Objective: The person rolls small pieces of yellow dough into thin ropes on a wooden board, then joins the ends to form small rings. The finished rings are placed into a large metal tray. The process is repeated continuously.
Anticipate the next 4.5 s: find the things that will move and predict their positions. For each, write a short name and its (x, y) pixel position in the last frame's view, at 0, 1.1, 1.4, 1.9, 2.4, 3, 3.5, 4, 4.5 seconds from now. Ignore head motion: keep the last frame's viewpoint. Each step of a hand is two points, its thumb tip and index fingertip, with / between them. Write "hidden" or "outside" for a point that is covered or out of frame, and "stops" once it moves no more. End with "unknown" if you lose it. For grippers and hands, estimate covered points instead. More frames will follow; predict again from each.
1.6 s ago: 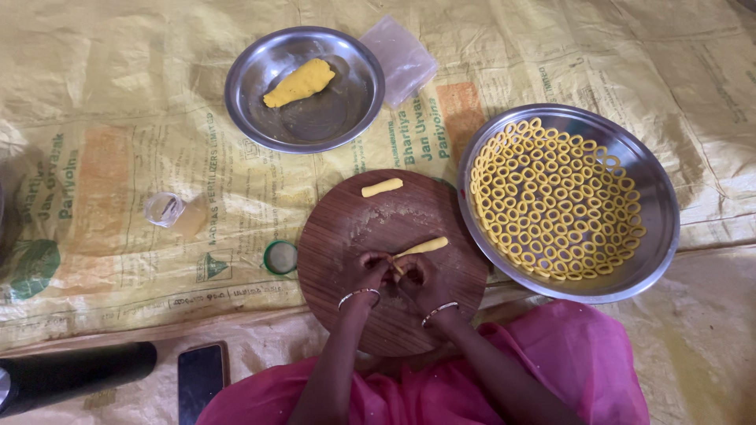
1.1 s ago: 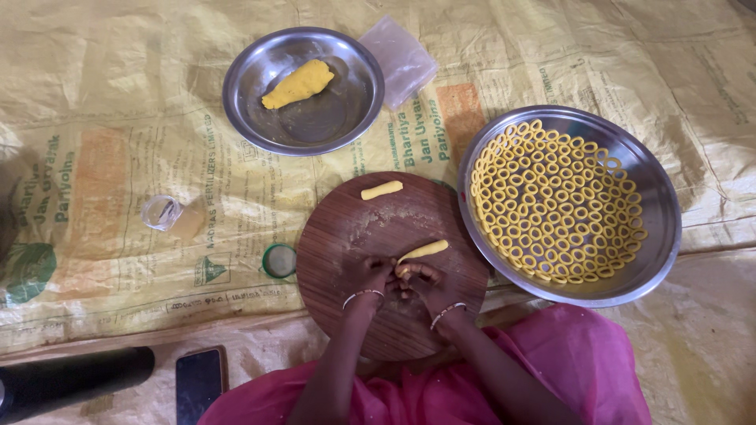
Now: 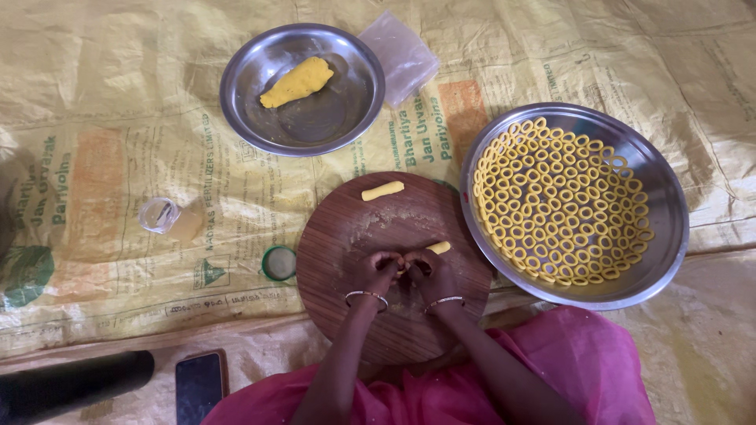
small yellow dough ring: (402, 268) (388, 255) (384, 251) (396, 257) (401, 259) (405, 256) (402, 256) (401, 252) (403, 247)
left hand: (402, 259)/(399, 258) (393, 263)/(389, 255) (381, 246)/(381, 240) (390, 249)/(388, 245) (398, 253)/(396, 249) (395, 249)/(395, 238) (395, 247)/(394, 239) (386, 239)/(393, 233) (395, 249)/(393, 230)
right hand: (409, 265)/(408, 258) (412, 268)/(408, 257) (409, 269)/(406, 254) (405, 259)/(403, 246) (408, 256)/(406, 242) (415, 250)/(408, 239) stops

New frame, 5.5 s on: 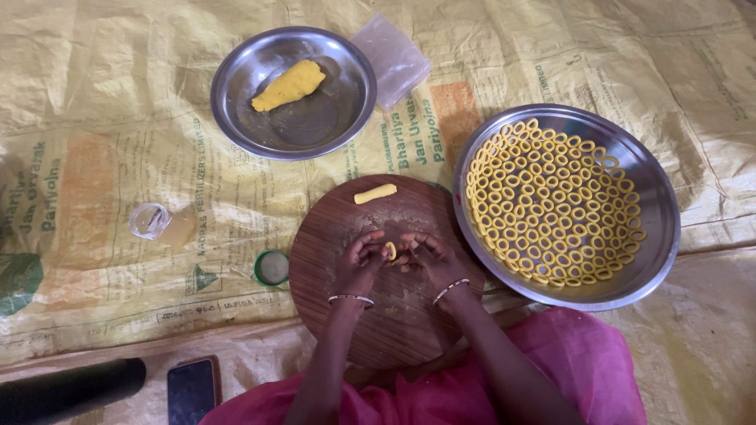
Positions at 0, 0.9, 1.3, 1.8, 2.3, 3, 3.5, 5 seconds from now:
small yellow dough ring: (390, 251) (394, 247) (391, 249) (394, 245) (496, 204) (480, 209) (478, 208) (498, 194)
right hand: (413, 245)/(402, 241) (408, 245)/(397, 245) (401, 248)/(393, 247) (402, 249)/(403, 241) (475, 197)/(477, 197) (470, 202)/(472, 201) (472, 205)/(471, 200) (491, 192)/(490, 186)

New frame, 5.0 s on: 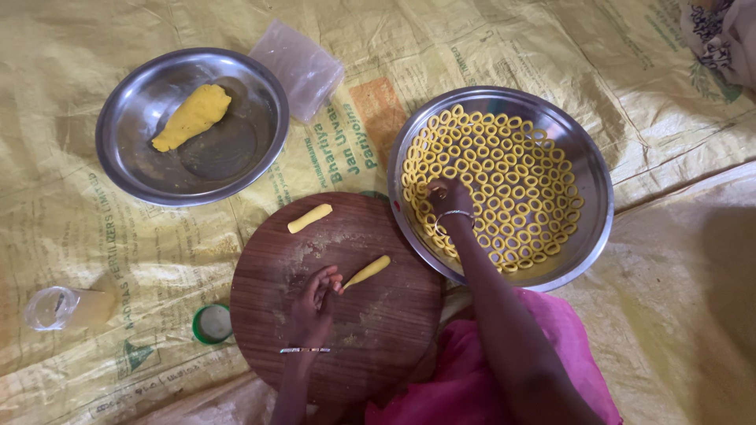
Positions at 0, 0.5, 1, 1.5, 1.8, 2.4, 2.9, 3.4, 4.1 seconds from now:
tapered yellow dough rope: (369, 270) (369, 270) (369, 270) (369, 270) (369, 270) (369, 270) (369, 270) (369, 270) (323, 318)
small yellow dough ring: (439, 194) (435, 200) (430, 207) (423, 209) (422, 209) (417, 209) hidden hidden hidden
left hand: (336, 283)/(334, 267) (338, 283)/(335, 265) (339, 281)/(337, 266) (340, 281)/(337, 264) (339, 281)/(336, 264) (338, 279)/(335, 262) (336, 279)/(335, 262) (325, 280)/(326, 263) (306, 268)/(304, 256)
right hand: (433, 192)/(430, 186) (426, 188)/(425, 181) (417, 206)/(417, 202) (418, 207)/(415, 201) (416, 207)/(415, 201) (417, 205)/(417, 201) (422, 197)/(419, 195) (401, 222)/(393, 216) (355, 301)/(341, 284)

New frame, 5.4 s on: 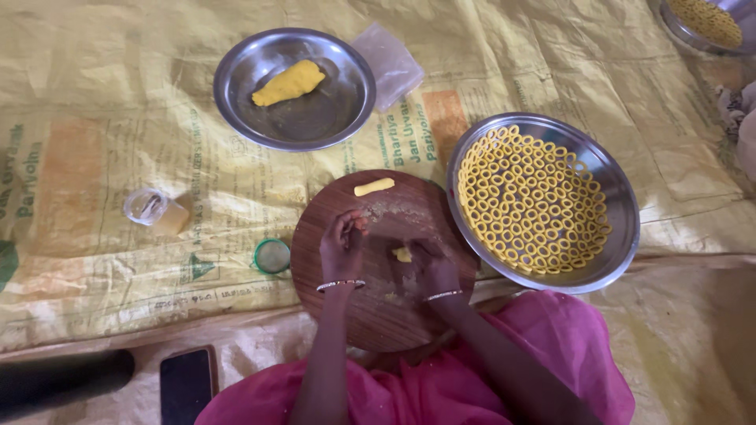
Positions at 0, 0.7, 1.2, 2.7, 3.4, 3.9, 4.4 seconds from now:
tapered yellow dough rope: (403, 254) (395, 251) hidden (400, 233) (400, 239) (399, 242) (394, 250)
right hand: (417, 263)/(408, 244) (385, 262)/(404, 229) (379, 209)/(398, 176) (364, 261)/(364, 232) (364, 271)/(362, 242) (360, 274)/(360, 247) (364, 285)/(365, 258)

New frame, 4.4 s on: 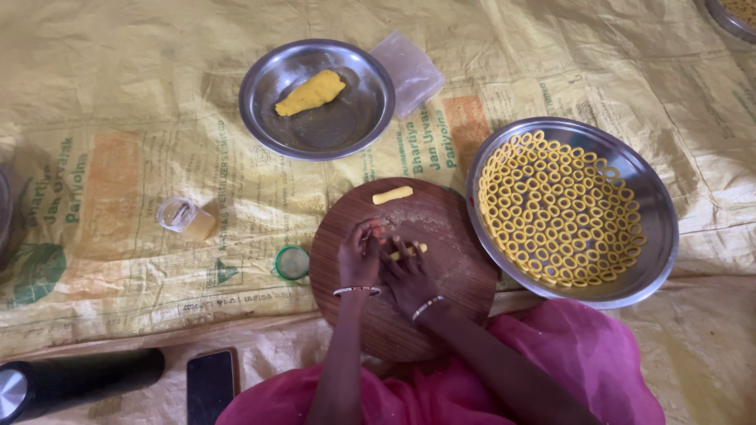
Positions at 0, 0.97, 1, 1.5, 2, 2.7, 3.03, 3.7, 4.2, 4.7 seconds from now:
right hand: (379, 287)/(380, 260) (386, 302)/(386, 268) (386, 298)/(386, 266) (391, 305)/(391, 271) (390, 303)/(393, 269) (387, 288)/(391, 254) (395, 299)/(395, 261) (399, 305)/(399, 266) (402, 268)/(395, 238) (393, 272)/(395, 239)

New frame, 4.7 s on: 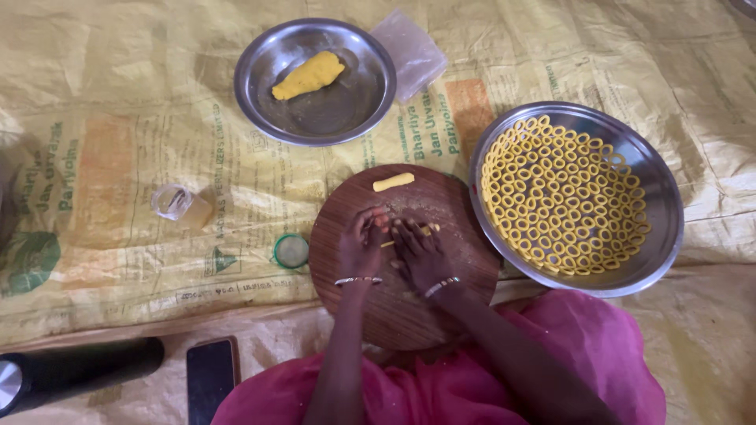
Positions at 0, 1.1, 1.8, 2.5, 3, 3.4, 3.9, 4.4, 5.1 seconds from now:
tapered yellow dough rope: (415, 235) (417, 236) (414, 234) (420, 241) (417, 235) (422, 239) (421, 245) (426, 247) (425, 233)
left hand: (379, 222)/(379, 209) (375, 225)/(376, 213) (373, 225)/(374, 215) (373, 226)/(375, 216) (373, 227)/(375, 215) (375, 229)/(377, 215) (378, 228)/(379, 217) (373, 230)/(374, 220) (386, 250)/(384, 241)
right hand: (394, 263)/(396, 230) (396, 266)/(399, 231) (396, 256)/(401, 221) (411, 269)/(412, 237) (400, 257)/(405, 221) (403, 270)/(412, 232) (404, 282)/(415, 241) (411, 288)/(422, 244) (430, 259)/(420, 243)

